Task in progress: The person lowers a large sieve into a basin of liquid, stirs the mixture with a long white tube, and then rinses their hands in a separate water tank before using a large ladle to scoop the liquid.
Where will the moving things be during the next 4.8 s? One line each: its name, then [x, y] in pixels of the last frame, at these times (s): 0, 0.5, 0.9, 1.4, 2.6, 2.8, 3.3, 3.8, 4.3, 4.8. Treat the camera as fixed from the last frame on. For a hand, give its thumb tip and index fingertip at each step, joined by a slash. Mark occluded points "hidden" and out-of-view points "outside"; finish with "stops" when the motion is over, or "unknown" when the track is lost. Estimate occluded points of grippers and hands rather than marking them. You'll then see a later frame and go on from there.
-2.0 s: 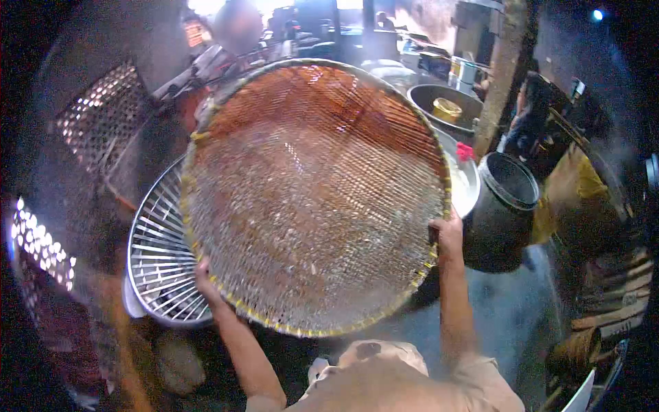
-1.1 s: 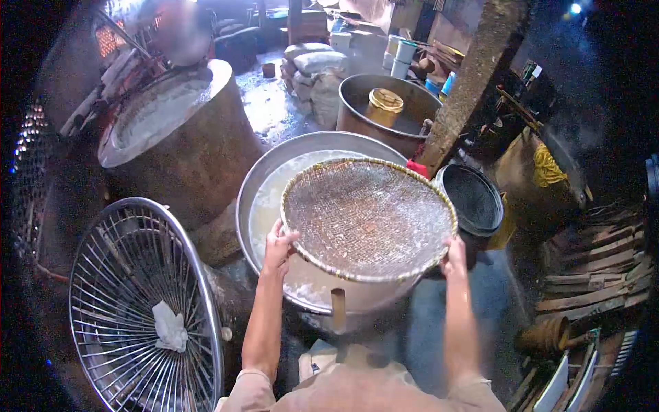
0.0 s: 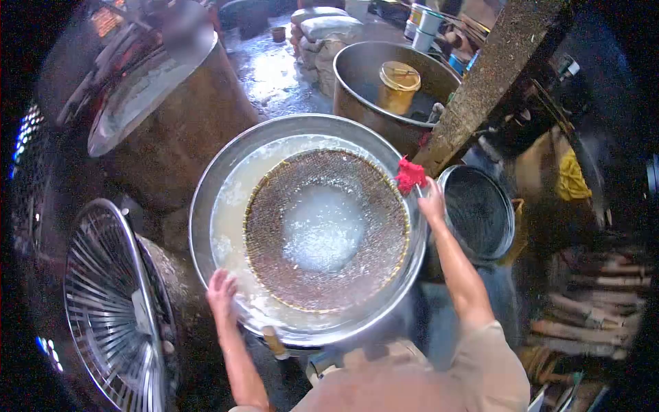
small red cloth: [410, 175] [440, 169] [453, 159] [454, 174] hidden hidden hidden hidden hidden hidden
long bent white tube: hidden hidden hidden hidden [136, 393] [136, 393] [129, 387] [144, 378] [129, 401] outside
left hand: [229, 277]/[221, 267] [406, 295]/[394, 285] [428, 297]/[415, 290] [390, 393]/[377, 388] outside outside outside outside [133, 403]/[136, 403] outside
right hand: [422, 191]/[427, 175] [467, 168]/[470, 163] [470, 165]/[474, 155] [468, 170]/[472, 170] unknown

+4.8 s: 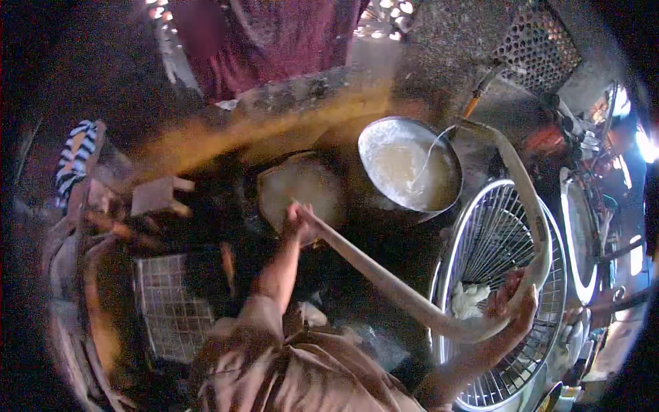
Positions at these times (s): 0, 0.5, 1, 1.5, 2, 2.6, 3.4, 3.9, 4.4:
long bent white tube: [453, 328] [325, 313] [269, 186] [306, 171] [310, 181] [315, 194] [284, 259] [360, 348] outside
left hand: [296, 201]/[297, 202] [80, 97]/[83, 104] [266, 101]/[270, 116] [305, 157]/[300, 160] [305, 164]/[302, 150] [302, 160]/[302, 160] [105, 244]/[111, 241] [259, 262]/[258, 265] [465, 400]/[461, 399]
right hand: [526, 287]/[516, 272] [354, 274]/[357, 270] [338, 213]/[334, 209] [384, 257]/[386, 258] [375, 200]/[374, 199] [370, 175]/[367, 174] [355, 186]/[358, 183] [432, 361]/[438, 357] outside

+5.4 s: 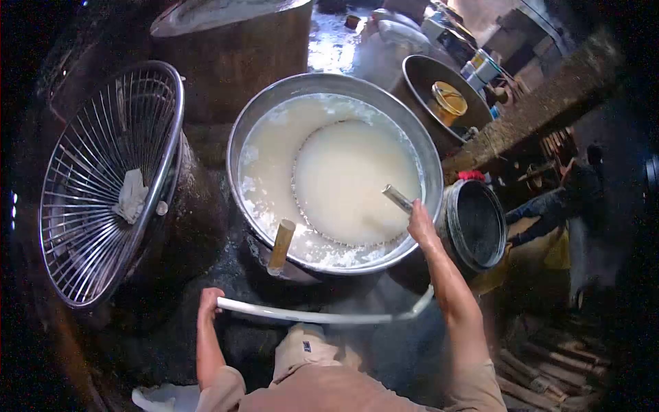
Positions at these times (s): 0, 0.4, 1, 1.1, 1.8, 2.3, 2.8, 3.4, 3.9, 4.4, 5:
long bent white tube: [371, 319] [399, 321] [385, 327] [398, 330] [415, 320] [400, 344] [298, 398] [80, 379] hidden hidden hidden
left hand: [218, 290]/[223, 292] [277, 298]/[274, 291] [361, 313]/[356, 309] [376, 318]/[367, 313] [392, 312]/[384, 308] [359, 330]/[349, 328] [285, 406]/[280, 395] unknown
right hand: [415, 214]/[416, 200] [385, 212]/[384, 204] [386, 228]/[390, 226] [388, 229]/[390, 227] [388, 231]/[389, 226] [337, 272]/[332, 239] outside/[199, 396] unknown

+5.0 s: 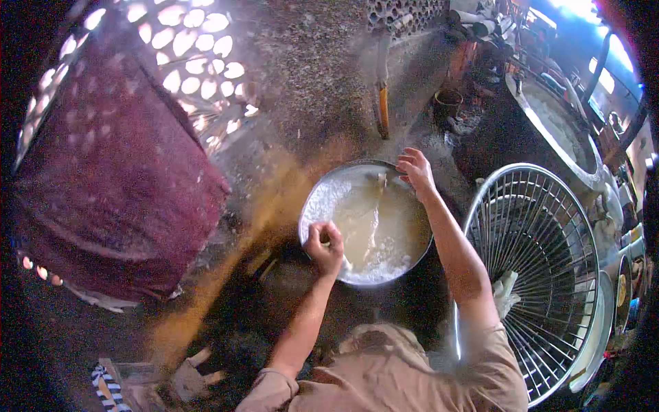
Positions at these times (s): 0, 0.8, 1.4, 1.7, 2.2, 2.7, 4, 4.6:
long bent white tube: [373, 227] [355, 233] [373, 246] [361, 289] hidden hidden hidden hidden
left hand: [332, 221]/[329, 225] [357, 202]/[354, 204] [287, 288]/[283, 292] [268, 395]/[268, 393] unknown
right hand: [401, 158]/[404, 146] [421, 158]/[422, 150] [388, 177]/[396, 160] [366, 168]/[373, 157] [616, 249]/[621, 231] unknown

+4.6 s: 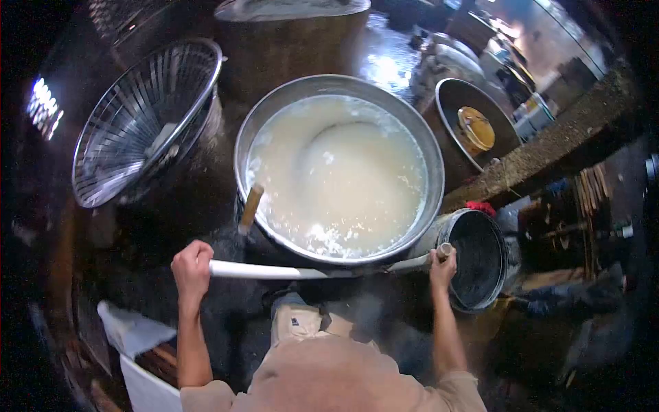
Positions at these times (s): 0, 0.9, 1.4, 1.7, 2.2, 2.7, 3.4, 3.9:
long bent white tube: [340, 273] [352, 298] [362, 308] [361, 277] [360, 274] [390, 286] [369, 275] [352, 267]
left hand: [205, 248]/[207, 251] [196, 244]/[199, 249] [250, 273]/[250, 274] [311, 254]/[319, 258] [379, 214]/[373, 206] [393, 218]/[384, 213] [390, 210]/[388, 210] [386, 204]/[380, 202]
right hand: [434, 247]/[444, 245] [410, 207]/[418, 187] [368, 203]/[367, 194] [357, 197]/[368, 189] [375, 207]/[376, 205] [397, 291]/[395, 290] [374, 279]/[375, 281] [356, 278]/[358, 277]

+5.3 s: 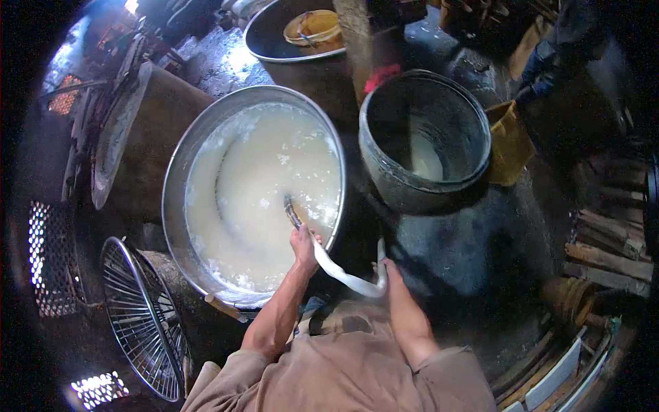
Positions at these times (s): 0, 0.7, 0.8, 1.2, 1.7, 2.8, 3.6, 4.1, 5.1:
long bent white tube: [355, 283] [313, 263] [301, 255] [287, 254] [358, 192] [382, 183] [380, 206] [375, 208] [374, 194]
left hand: [304, 221]/[307, 226] [261, 209]/[264, 209] [255, 204]/[259, 205] [247, 215]/[251, 214] [295, 194]/[296, 193] [349, 193]/[340, 192] [405, 372]/[410, 370] [356, 353]/[355, 349] [295, 310]/[300, 315]
right hand: [380, 257]/[376, 257] [352, 271]/[351, 269] [343, 264]/[343, 265] [287, 245]/[292, 246] [394, 147]/[394, 152] [393, 192]/[385, 177] [390, 213]/[384, 198] [382, 216]/[382, 198] [381, 201]/[381, 186]

